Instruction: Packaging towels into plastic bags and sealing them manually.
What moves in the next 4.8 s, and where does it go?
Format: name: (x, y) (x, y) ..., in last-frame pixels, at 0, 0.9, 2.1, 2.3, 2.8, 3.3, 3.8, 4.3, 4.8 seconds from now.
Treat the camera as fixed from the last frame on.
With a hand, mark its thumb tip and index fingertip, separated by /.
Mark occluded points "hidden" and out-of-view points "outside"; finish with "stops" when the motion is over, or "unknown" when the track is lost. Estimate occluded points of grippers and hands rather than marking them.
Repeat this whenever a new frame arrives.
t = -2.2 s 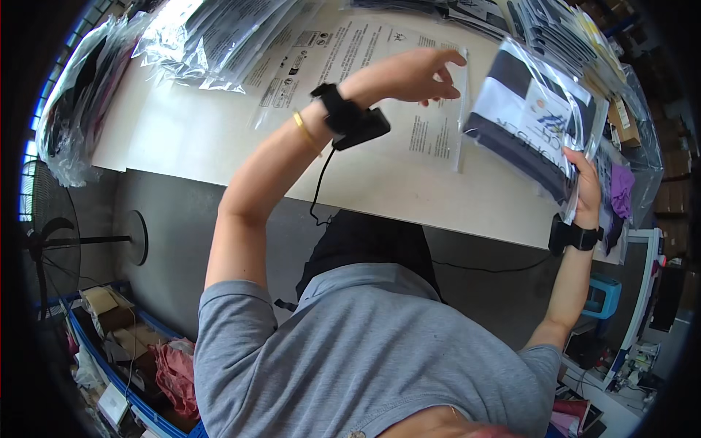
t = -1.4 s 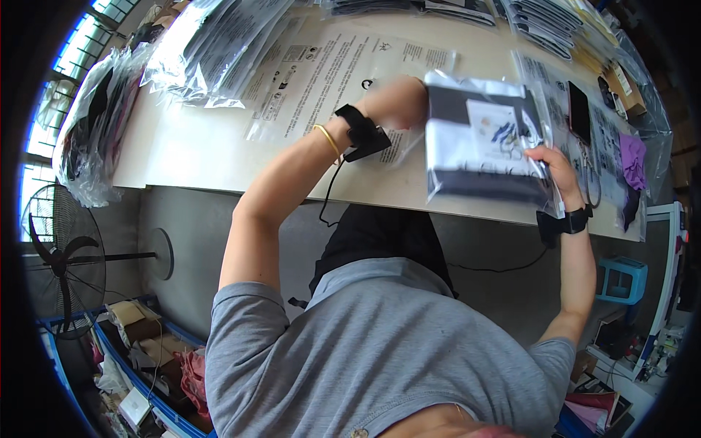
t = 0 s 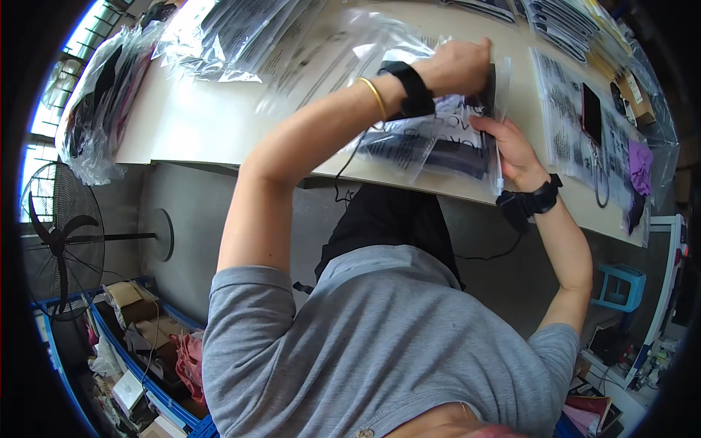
packaged grey and white towel: (440, 131) (421, 69) (420, 49) (426, 53) (426, 53) (426, 53) (426, 53) (445, 63) (438, 48)
large clear printed zip bag: (367, 77) (425, 76) (441, 91) (451, 109) (468, 155) (468, 155) (468, 155) (465, 129) (445, 101)
smartphone with strap: (592, 114) (592, 114) (592, 114) (592, 114) (592, 114) (592, 114) (592, 114) (611, 108) (621, 129)
left hand: (473, 68)/(474, 51) (520, 95)/(524, 77) (526, 147)/(544, 122) (544, 130)/(533, 113) (361, 74)/(421, 65) (332, 91)/(351, 64) (400, 19)/(462, 17) (451, 118)/(491, 116) (406, 85)/(454, 84)
right hand: (475, 118)/(466, 110) (483, 106)/(471, 98) (472, 80)/(450, 80) (521, 128)/(492, 121) (611, 152)/(607, 155) (619, 132)/(617, 137) (627, 130)/(628, 145) (620, 141)/(644, 144) (638, 170)/(658, 169)

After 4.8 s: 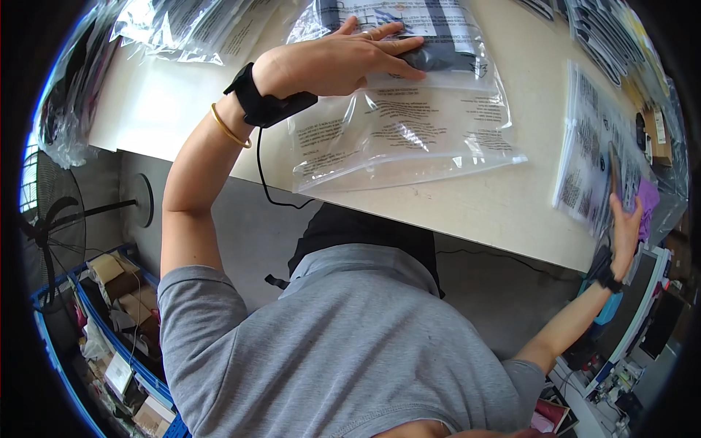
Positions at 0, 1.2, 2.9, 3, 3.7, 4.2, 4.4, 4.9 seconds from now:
packaged grey and white towel: (403, 27) outside stops
large clear printed zip bag: (400, 93) (339, 47) stops
packaged grey and white towel: hidden hidden hidden hidden (393, 62) (368, 68) (369, 65) (373, 64)
smartphone with strap: (614, 177) (596, 206) (589, 202) stops
left hand: (355, 71)/(415, 73) (349, 6)/outside unknown
right hand: (616, 196)/(638, 197) (603, 235)/(600, 216) (610, 242)/(604, 223) (611, 237)/(605, 217) (571, 246)/(569, 224) (391, 177)/(379, 160) (365, 166)/(349, 152) (379, 161)/(367, 152)

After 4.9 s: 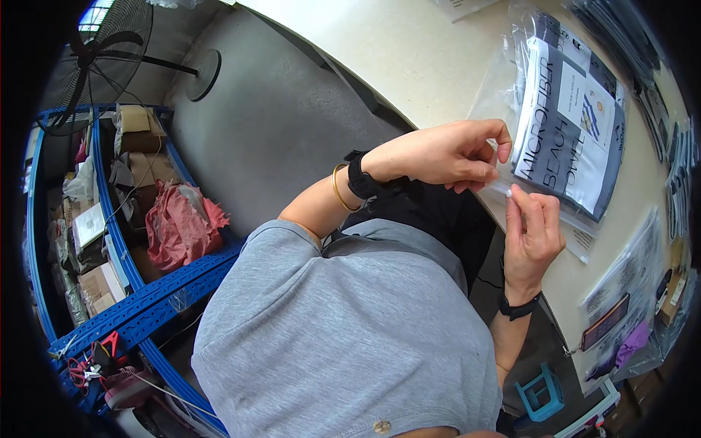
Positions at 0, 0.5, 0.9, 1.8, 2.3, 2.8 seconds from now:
packaged grey and white towel: (570, 131) (571, 130) (628, 185) (566, 196) (574, 202) (575, 203)
left hand: (497, 176)/(501, 162) (509, 178)/(516, 168) (564, 181)/(583, 123) (532, 168)/(534, 136) (537, 159)/(548, 127) (516, 135)/(545, 110)
right hand: (516, 198)/(518, 188) (551, 218)/(572, 198) (614, 260)/(625, 241) (600, 252)/(591, 253) (592, 254)/(584, 254) (594, 252)/(582, 255)

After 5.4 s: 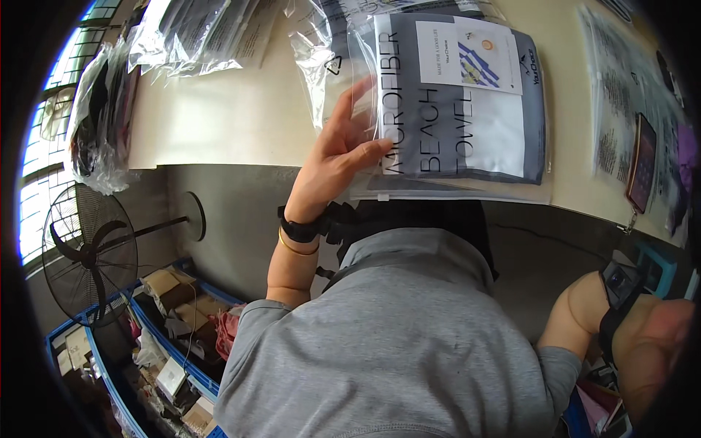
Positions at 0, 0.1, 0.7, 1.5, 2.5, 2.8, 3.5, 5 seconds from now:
left hand: (395, 140)/(381, 80) (395, 139)/(380, 77) (399, 139)/(383, 75) (350, 108)/(320, 52) outside outside (151, 86)/(185, 31) (356, 154)/(348, 130)

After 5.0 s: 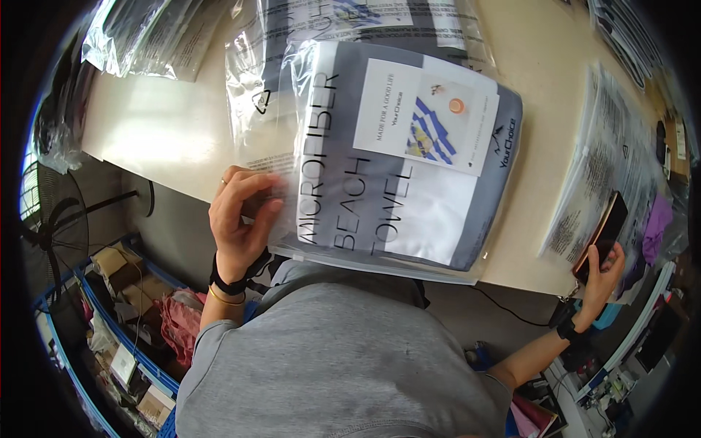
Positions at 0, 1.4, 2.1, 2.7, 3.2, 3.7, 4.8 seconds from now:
left hand: (279, 199)/(270, 177) (269, 191)/(268, 183) (271, 200)/(260, 184) stops
right hand: (596, 245)/(615, 241) (614, 271)/(615, 242) (614, 289)/(616, 251) (608, 293)/(610, 253) (606, 295)/(608, 254) (584, 297)/(601, 249) (605, 308)/(611, 250)

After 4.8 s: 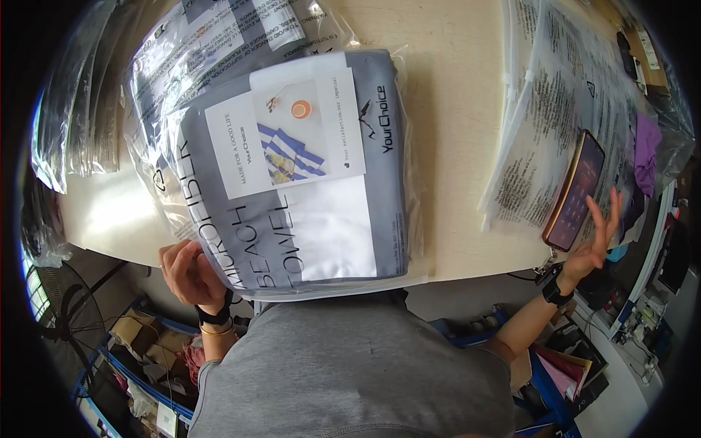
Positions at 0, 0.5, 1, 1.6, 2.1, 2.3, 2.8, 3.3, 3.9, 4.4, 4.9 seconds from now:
packaged grey and white towel: (296, 175) (316, 163) (305, 162) (98, 152) (153, 140) (201, 119) (210, 118) (204, 122) (205, 126) (208, 123) (213, 125)
left hand: (201, 255)/(189, 243) (267, 277)/(277, 196) (256, 263)/(272, 217) (122, 267)/(116, 234) (103, 243)/(89, 215) (153, 220)/(135, 187) (174, 235)/(172, 188) (173, 238)/(181, 185) (171, 241)/(172, 185) (165, 251)/(155, 241) (185, 246)/(178, 244)
right hand: (601, 268)/(598, 194) (614, 257)/(603, 191) (614, 254)/(604, 189) (579, 253)/(592, 176) (601, 260)/(611, 184) (612, 263)/(611, 186) stops

